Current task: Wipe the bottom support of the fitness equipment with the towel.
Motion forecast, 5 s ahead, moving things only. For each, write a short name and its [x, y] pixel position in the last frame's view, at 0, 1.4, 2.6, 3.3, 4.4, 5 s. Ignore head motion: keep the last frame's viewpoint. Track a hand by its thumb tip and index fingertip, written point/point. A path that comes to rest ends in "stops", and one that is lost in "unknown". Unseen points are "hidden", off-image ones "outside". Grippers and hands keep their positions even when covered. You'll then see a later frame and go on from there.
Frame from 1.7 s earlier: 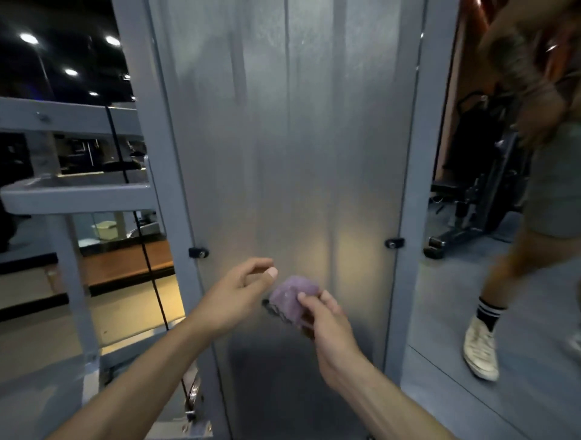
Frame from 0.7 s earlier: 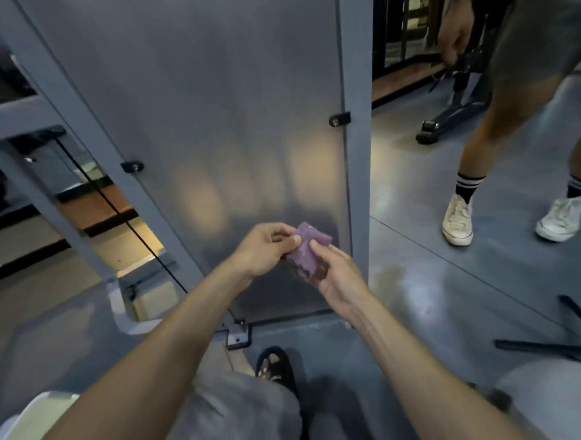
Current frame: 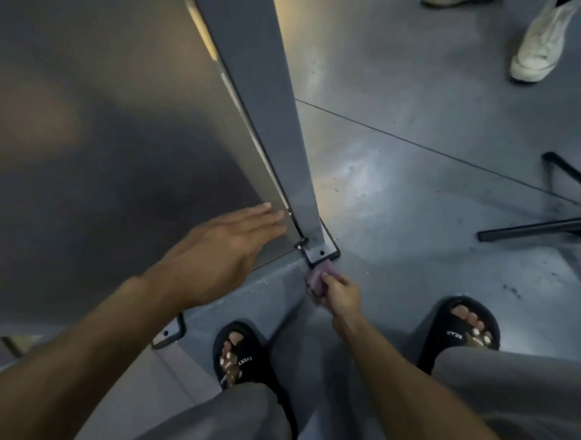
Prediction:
purple towel: [320, 279] [320, 244] [315, 241] [327, 224] [316, 230] [297, 180]
left hand: [253, 244]/[280, 225] [263, 260]/[278, 236] [265, 260]/[275, 241] [267, 261]/[276, 243] [263, 258]/[276, 242] [234, 235]/[253, 210]
right hand: [320, 282]/[317, 285] [321, 245]/[318, 244] [303, 244]/[311, 245] [322, 227]/[323, 228] [315, 227]/[319, 232] [302, 168]/[310, 180]

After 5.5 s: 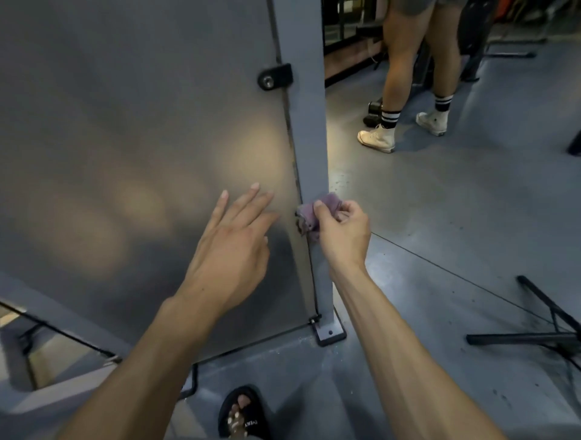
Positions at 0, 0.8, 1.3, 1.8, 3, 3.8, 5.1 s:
purple towel: [318, 214] [322, 205] [316, 166] [313, 116] [304, 59] [289, 58] [330, 173]
left hand: [256, 241]/[274, 216] [257, 223]/[273, 185] [252, 208]/[265, 157] [255, 202]/[266, 145] [254, 192]/[269, 146] [254, 192]/[271, 150] [265, 227]/[285, 191]
right hand: [319, 205]/[326, 210] [319, 192]/[328, 199] [321, 151]/[331, 160] [313, 96]/[324, 103] [301, 46]/[313, 48] [295, 68]/[286, 46] [329, 171]/[327, 164]

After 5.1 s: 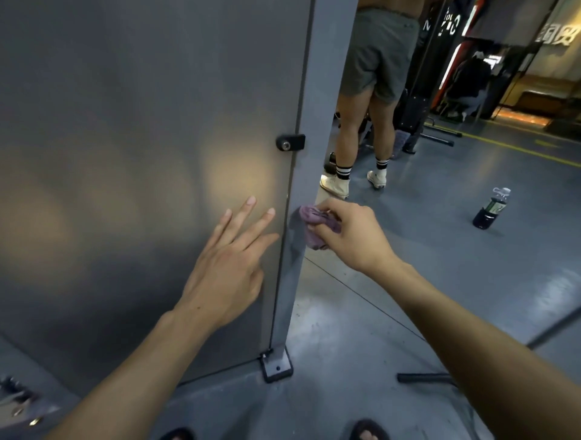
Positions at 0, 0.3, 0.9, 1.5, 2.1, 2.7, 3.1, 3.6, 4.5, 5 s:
purple towel: [316, 225] [313, 259] [311, 313] [294, 340] [287, 339] [287, 319] [288, 330] [287, 333] [282, 311] [285, 313]
left hand: [254, 265]/[277, 235] [259, 299]/[284, 274] [260, 349]/[278, 338] [271, 364]/[279, 358] [256, 379]/[272, 363] [269, 366]/[280, 355] [278, 363]/[290, 342] [277, 361]/[287, 345] stops
right hand: [315, 223]/[314, 217] [310, 259]/[310, 258] [312, 307]/[313, 316] [294, 339]/[295, 344] [290, 336]/[286, 339] [289, 318]/[286, 320] [290, 328]/[287, 326] [291, 332]/[287, 331] [286, 310]/[282, 303] [289, 314]/[286, 308]

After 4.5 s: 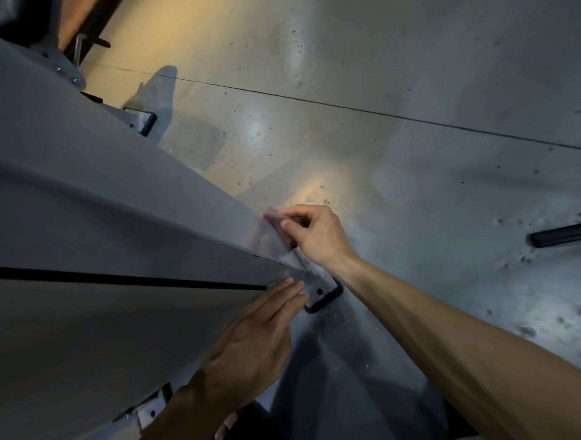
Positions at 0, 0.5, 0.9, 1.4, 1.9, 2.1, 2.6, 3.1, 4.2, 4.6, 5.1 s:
purple towel: [281, 228] [282, 232] [268, 219] [274, 224] [289, 238] [293, 244] [278, 238] [262, 228] [263, 237] [242, 227] [246, 220]
left hand: [285, 330]/[304, 296] [287, 331]/[303, 297] [285, 337]/[305, 295] [276, 344]/[303, 301] [279, 339]/[300, 301] [279, 336]/[298, 302] [274, 341]/[297, 299] [259, 346]/[289, 304] [179, 364]/[218, 298] [180, 357]/[222, 294] [182, 354]/[223, 295]
right hand: [287, 221]/[275, 214] [291, 231]/[282, 221] [275, 217]/[267, 205] [280, 220]/[271, 215] [291, 234]/[283, 237] [294, 239]/[287, 236] [277, 231]/[274, 240] [271, 223]/[265, 224] [268, 229]/[265, 236] [252, 219]/[246, 224] [254, 212]/[248, 213]

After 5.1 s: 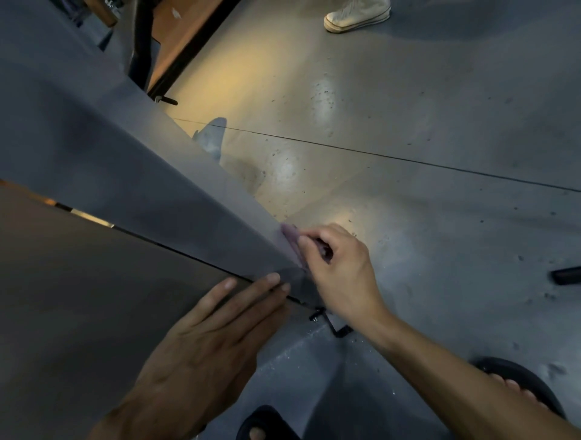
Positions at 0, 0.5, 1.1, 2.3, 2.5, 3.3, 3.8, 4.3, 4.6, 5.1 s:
purple towel: [296, 242] [293, 236] [297, 236] [233, 172] [274, 217] [166, 140] [172, 144] [144, 113] [263, 206] [226, 168]
left hand: [246, 342]/[276, 301] [247, 344]/[277, 303] [248, 345]/[276, 306] [243, 342]/[275, 306] [244, 348]/[276, 312] [125, 358]/[175, 261] [106, 346]/[148, 245] [109, 340]/[161, 252] [110, 340]/[169, 259] [112, 342]/[169, 261]
right hand: [303, 237]/[298, 238] [297, 221]/[294, 238] [298, 222]/[293, 233] [234, 156]/[215, 152] [278, 205]/[265, 204] [141, 91]/[148, 130] [136, 86]/[161, 135] [133, 62]/[122, 96] [259, 181]/[258, 202] [217, 159]/[200, 159]

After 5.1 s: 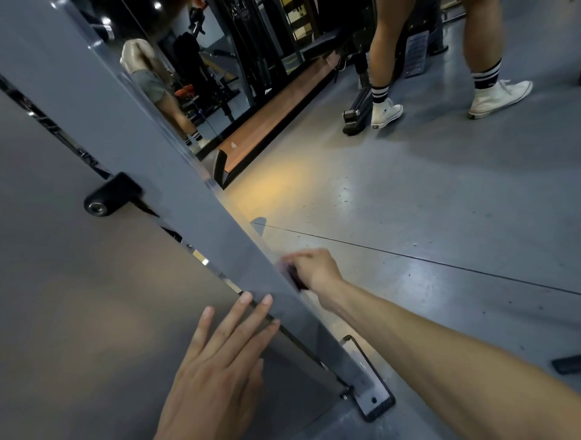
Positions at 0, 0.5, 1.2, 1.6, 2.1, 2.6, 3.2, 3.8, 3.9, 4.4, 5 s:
purple towel: [292, 273] [263, 232] [269, 247] [248, 221] [270, 240] [258, 216] [175, 203] [109, 142] [82, 122] [104, 162] [52, 118]
left hand: [252, 363]/[275, 324] [254, 363]/[275, 326] [250, 364]/[277, 321] [241, 339]/[255, 293] [238, 332]/[246, 280] [236, 339]/[253, 286] [235, 342]/[236, 272] [177, 308]/[171, 230] [166, 305]/[151, 223] [134, 272]/[88, 186] [133, 282]/[100, 192]
right hand: [287, 268]/[278, 268] [266, 220]/[259, 219] [270, 239]/[266, 244] [250, 209]/[248, 221] [264, 226]/[258, 233] [251, 202]/[233, 193] [188, 203]/[156, 184] [115, 148]/[96, 124] [89, 129]/[72, 111] [119, 168]/[91, 152] [69, 111]/[43, 103]

